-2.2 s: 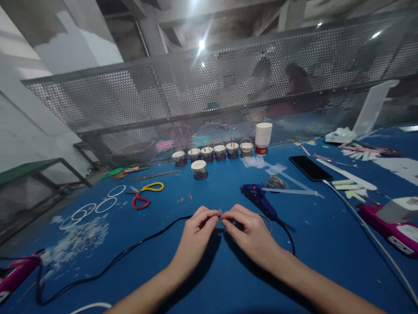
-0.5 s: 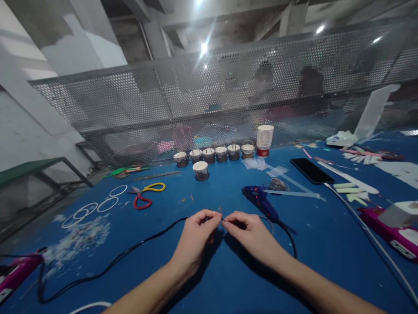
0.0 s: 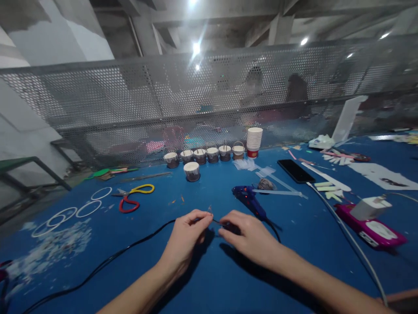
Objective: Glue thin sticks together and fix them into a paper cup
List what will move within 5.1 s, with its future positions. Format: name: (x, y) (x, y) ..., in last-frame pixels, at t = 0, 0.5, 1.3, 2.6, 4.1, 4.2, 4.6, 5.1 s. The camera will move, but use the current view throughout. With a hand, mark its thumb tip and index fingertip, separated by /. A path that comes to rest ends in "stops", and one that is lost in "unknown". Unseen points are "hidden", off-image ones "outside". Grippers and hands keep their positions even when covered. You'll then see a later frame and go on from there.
blue hot glue gun: (248, 196) (246, 193) (238, 216) (238, 219) hidden (245, 193) stops
left hand: (216, 216)/(214, 220) (212, 212)/(212, 218) (213, 212)/(214, 218) (212, 213)/(212, 219) (213, 213)/(211, 221) (212, 213)/(210, 221) (212, 213)/(211, 219) (208, 210)/(209, 218)
right hand: (222, 229)/(220, 229) (243, 196)/(244, 200) (235, 224)/(234, 222) (235, 227)/(238, 230) unknown

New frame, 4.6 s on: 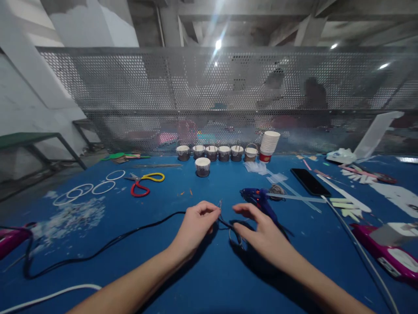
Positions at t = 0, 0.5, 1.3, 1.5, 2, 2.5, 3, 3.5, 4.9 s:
left hand: (223, 210)/(220, 216) (219, 207)/(219, 215) (220, 207)/(219, 216) (220, 208)/(219, 215) (219, 209)/(217, 216) (221, 212)/(216, 218) (221, 208)/(220, 215) (214, 206)/(215, 210) (220, 207)/(219, 211)
right hand: (238, 226)/(235, 216) (219, 213)/(222, 218) (224, 212)/(221, 218) (225, 212)/(221, 218) (225, 213)/(222, 219) (224, 216)/(222, 219) (225, 215)/(222, 218) (223, 217)/(222, 221) (254, 202)/(253, 203)

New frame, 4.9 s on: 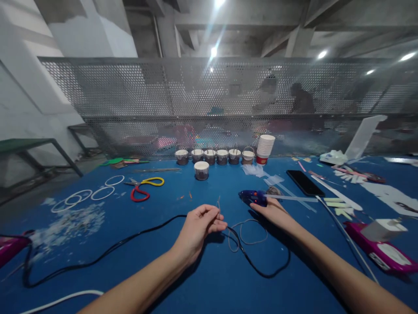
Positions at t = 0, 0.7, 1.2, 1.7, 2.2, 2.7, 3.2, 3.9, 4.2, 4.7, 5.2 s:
blue hot glue gun: (255, 198) (259, 212) (258, 212) (257, 214) (258, 216) (258, 214) (256, 216) (258, 197) stops
left hand: (220, 208)/(220, 212) (225, 209)/(224, 216) (226, 211)/(224, 217) (226, 211)/(225, 217) (226, 211)/(225, 217) (226, 210)/(224, 216) (226, 211)/(224, 216) (226, 211)/(224, 217) (225, 210)/(223, 216) (224, 211)/(225, 216) (227, 214)/(228, 220)
right hand: (252, 203)/(252, 204) (251, 220)/(255, 231) (251, 219)/(255, 231) (251, 221)/(253, 231) (251, 222)/(254, 231) (251, 220)/(254, 230) (251, 223)/(251, 231) (253, 199)/(251, 200) (266, 214)/(270, 219) (221, 213)/(219, 214) (225, 215)/(222, 215)

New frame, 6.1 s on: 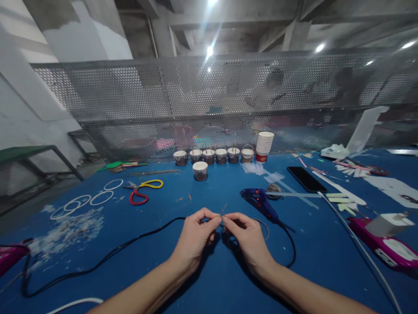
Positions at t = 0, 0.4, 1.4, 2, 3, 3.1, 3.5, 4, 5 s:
blue hot glue gun: (257, 198) (257, 198) (257, 198) (257, 198) (257, 198) (257, 196) (258, 196) (258, 208) (257, 213)
thin stick with grey string: (222, 215) (222, 215) (223, 213) (222, 211) (218, 207) (219, 207) (218, 208) (222, 210) (222, 211)
left hand: (224, 217)/(218, 223) (223, 218)/(217, 223) (223, 216)/(218, 221) (221, 212)/(218, 215) (219, 211)/(217, 214) (220, 212)/(218, 215) (220, 211)/(217, 215) (224, 214)/(221, 218) (225, 214)/(220, 219)
right hand: (222, 219)/(221, 223) (222, 219)/(221, 222) (223, 218)/(222, 221) (223, 219)/(222, 222) (265, 204)/(269, 203) (258, 203)/(259, 201) (255, 205)/(255, 215) (251, 217)/(255, 231) (252, 222)/(253, 233)

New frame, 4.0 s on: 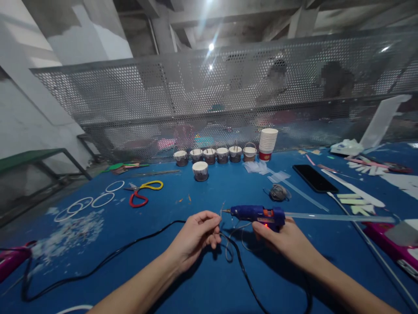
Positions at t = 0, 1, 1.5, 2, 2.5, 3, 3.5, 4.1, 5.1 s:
blue hot glue gun: (258, 215) (257, 220) (258, 217) (257, 216) (261, 209) (260, 202) stops
right hand: (252, 222)/(256, 238) (252, 228)/(254, 240) (254, 226)/(253, 237) (253, 225)/(255, 238) (255, 216)/(262, 234) (265, 212)/(271, 217) (219, 219)/(216, 225) (224, 222)/(226, 227) (223, 225)/(227, 228)

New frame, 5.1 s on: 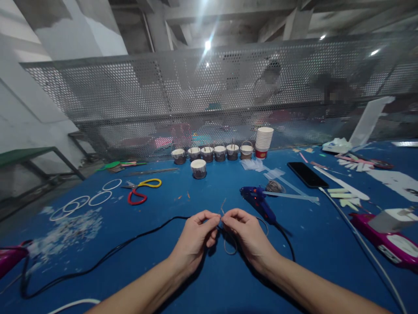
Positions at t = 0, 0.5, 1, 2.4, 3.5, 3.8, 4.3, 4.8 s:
thin stick with grey string: (222, 212) (222, 214) (222, 214) (222, 212) (219, 212) (215, 204) stops
left hand: (224, 216)/(219, 223) (225, 219)/(218, 224) (224, 221)/(218, 221) (222, 216)/(219, 223) (222, 215)/(223, 220) (219, 210)/(219, 216) stops
right hand: (222, 219)/(226, 222) (222, 220)/(226, 222) (221, 222)/(225, 223) (221, 221)/(225, 222) (221, 231)/(223, 231) (249, 234)/(245, 233) (305, 169)/(313, 166) unknown

